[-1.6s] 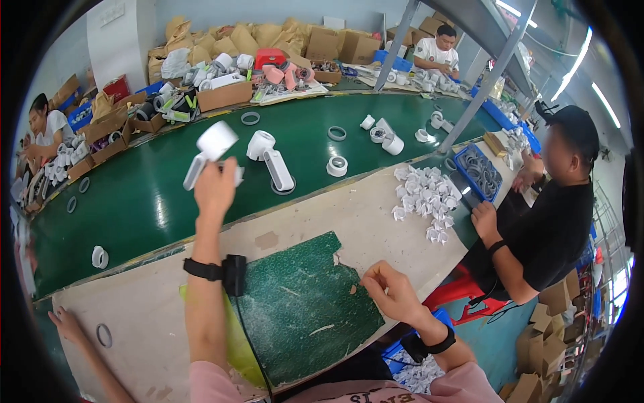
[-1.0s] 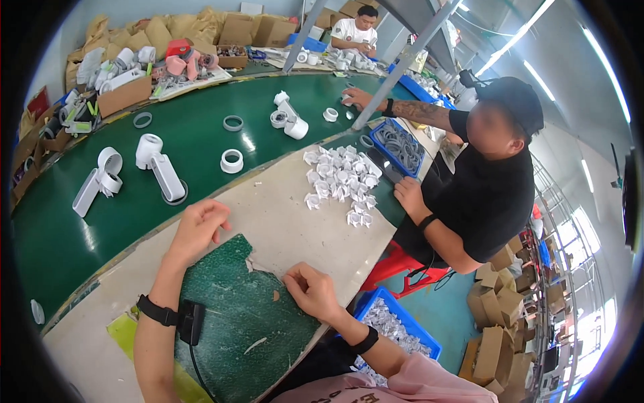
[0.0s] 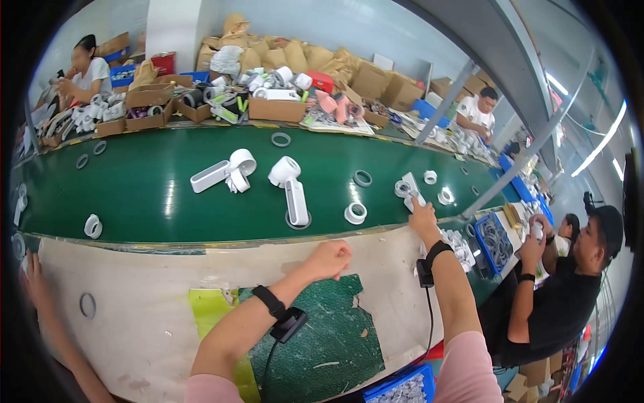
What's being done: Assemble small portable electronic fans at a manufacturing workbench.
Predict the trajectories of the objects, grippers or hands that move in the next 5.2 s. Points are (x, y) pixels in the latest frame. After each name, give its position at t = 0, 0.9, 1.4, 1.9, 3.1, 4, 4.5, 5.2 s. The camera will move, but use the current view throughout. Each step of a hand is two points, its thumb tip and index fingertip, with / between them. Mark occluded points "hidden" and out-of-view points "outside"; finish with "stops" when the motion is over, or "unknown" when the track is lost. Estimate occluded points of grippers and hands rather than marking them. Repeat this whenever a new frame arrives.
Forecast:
white handheld fan: (410, 190) (391, 299) (386, 313) (398, 301) (420, 321) (432, 348) (419, 372) (305, 203)
small white fan blade: hidden hidden hidden (417, 266) (413, 315) (415, 347) (424, 369) (292, 175)
left hand: (349, 258)/(350, 257) (374, 302)/(369, 272) (375, 304)/(381, 278) (383, 310)/(391, 276) (394, 331)/(412, 297) (395, 360)/(419, 326) (402, 381)/(410, 351) (306, 196)/(284, 168)
right hand: (410, 217)/(412, 196) (379, 330)/(388, 319) (423, 275)/(432, 267) (408, 274)/(421, 267) (407, 326)/(411, 300) (423, 351)/(417, 323) (428, 370)/(421, 323) (396, 304)/(395, 298)

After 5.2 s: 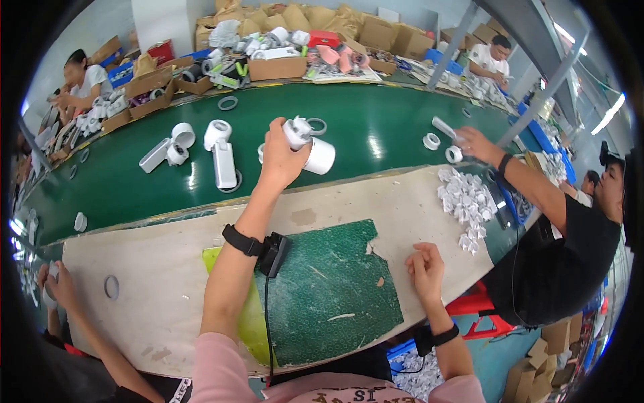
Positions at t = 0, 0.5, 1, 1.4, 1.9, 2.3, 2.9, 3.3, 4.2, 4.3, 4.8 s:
white handheld fan: (304, 147) (252, 143) stops
left hand: (315, 145)/(290, 121) (387, 223)/(389, 222) (381, 224)/(383, 224) unknown
right hand: (417, 256)/(416, 250) (418, 259)/(414, 256) (414, 258)/(411, 255) (413, 258)/(410, 254) (413, 258)/(410, 253) (411, 255)/(408, 252) (406, 187)/(407, 184) (401, 191)/(405, 186) (435, 336)/(438, 335) (431, 345)/(433, 342) (455, 187)/(456, 178)

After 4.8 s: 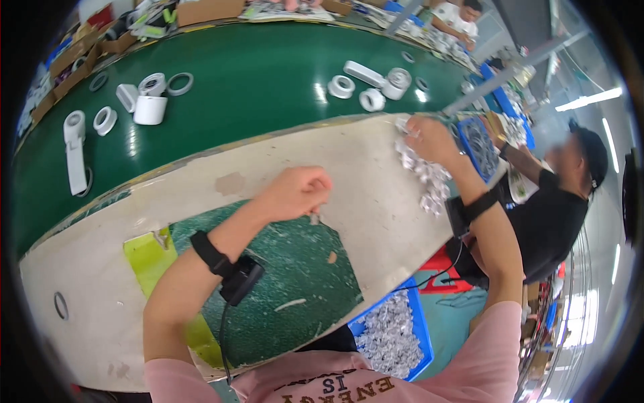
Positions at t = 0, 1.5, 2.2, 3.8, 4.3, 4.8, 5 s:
white handheld fan: (384, 81) (335, 168) (347, 156) (421, 271) (396, 281) (157, 65) (147, 81)
small white fan blade: hidden hidden (420, 195) (376, 250) (381, 264) hidden hidden
left hand: (328, 192)/(329, 193) (345, 182)/(353, 185) (330, 151)/(362, 185) (370, 226)/(375, 209) (374, 251)/(385, 228) (247, 81)/(240, 89) (214, 94)/(179, 88)
right hand: (412, 141)/(413, 130) (431, 232)/(441, 220) (408, 199)/(423, 189) (356, 259)/(389, 201) (357, 270)/(384, 218) (364, 222)/(375, 202) (364, 223)/(372, 210)

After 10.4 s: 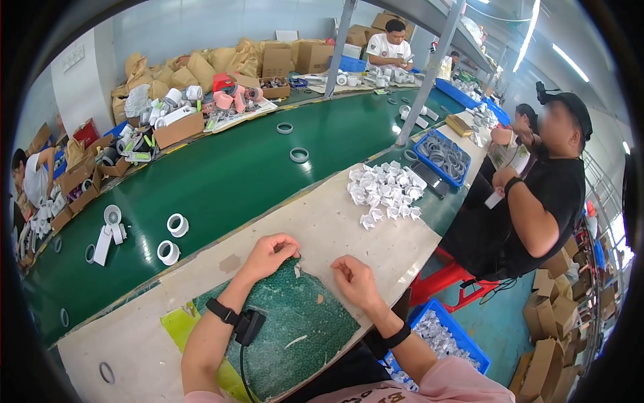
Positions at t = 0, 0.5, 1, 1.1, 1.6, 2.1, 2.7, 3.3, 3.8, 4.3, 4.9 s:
white handheld fan: (495, 196) (495, 196) (495, 196) (495, 196) (368, 143) (361, 131) (268, 251) (242, 260) (252, 279) (256, 292) (273, 287)
small white fan blade: hidden hidden hidden hidden hidden hidden hidden (383, 204) (351, 246) (338, 261) (339, 260)
left hand: (295, 247)/(298, 249) (295, 247)/(298, 249) (296, 247)/(299, 249) (295, 247)/(298, 249) (298, 251)/(301, 251) (302, 249)/(305, 250) (292, 229)/(302, 244) (296, 241)/(281, 209) (308, 262)/(313, 216) (307, 270)/(319, 229) (304, 271)/(316, 233)
right hand: (338, 271)/(337, 266) (338, 270)/(336, 266) (339, 271)/(337, 266) (338, 272)/(335, 267) (399, 160)/(398, 151) (385, 146)/(391, 141) (334, 246)/(337, 239) (375, 213)/(389, 207) (344, 262)/(353, 233) (327, 278)/(332, 246) (333, 278)/(331, 243)

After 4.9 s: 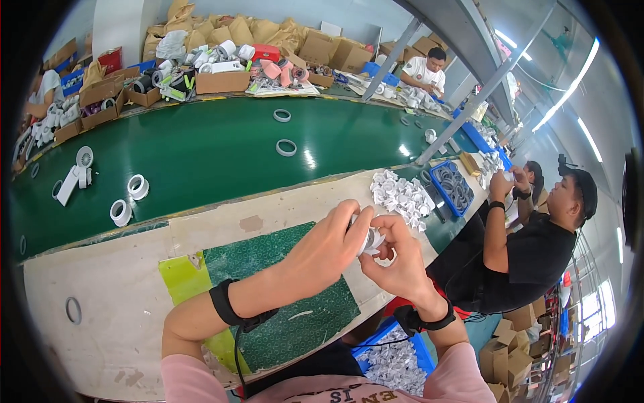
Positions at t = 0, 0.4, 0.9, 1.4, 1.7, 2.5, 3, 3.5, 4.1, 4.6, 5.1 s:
white handheld fan: (364, 239) (352, 241) (348, 247) (351, 255) (353, 253) (269, 165) (206, 145) stops
small white fan blade: (375, 241) (368, 234) (357, 232) (361, 239) (360, 241) (269, 141) hidden hidden hidden hidden hidden
left hand: (340, 244)/(370, 211) (345, 256)/(353, 211) (349, 255)/(349, 211) (357, 261)/(357, 223) (356, 262)/(356, 226) (275, 168)/(268, 130) (343, 225)/(347, 181) (306, 341)/(298, 320) (280, 348)/(281, 345) (284, 355)/(278, 349) (293, 350)/(288, 347)
right hand: (363, 256)/(373, 224) (370, 258)/(373, 214) (351, 260)/(356, 213) (357, 255)/(362, 207) (359, 256)/(360, 206) (363, 252)/(377, 218) (377, 271)/(374, 265) (369, 264)/(368, 261) (349, 282)/(351, 277) (355, 286)/(359, 280) (355, 284)/(358, 279)

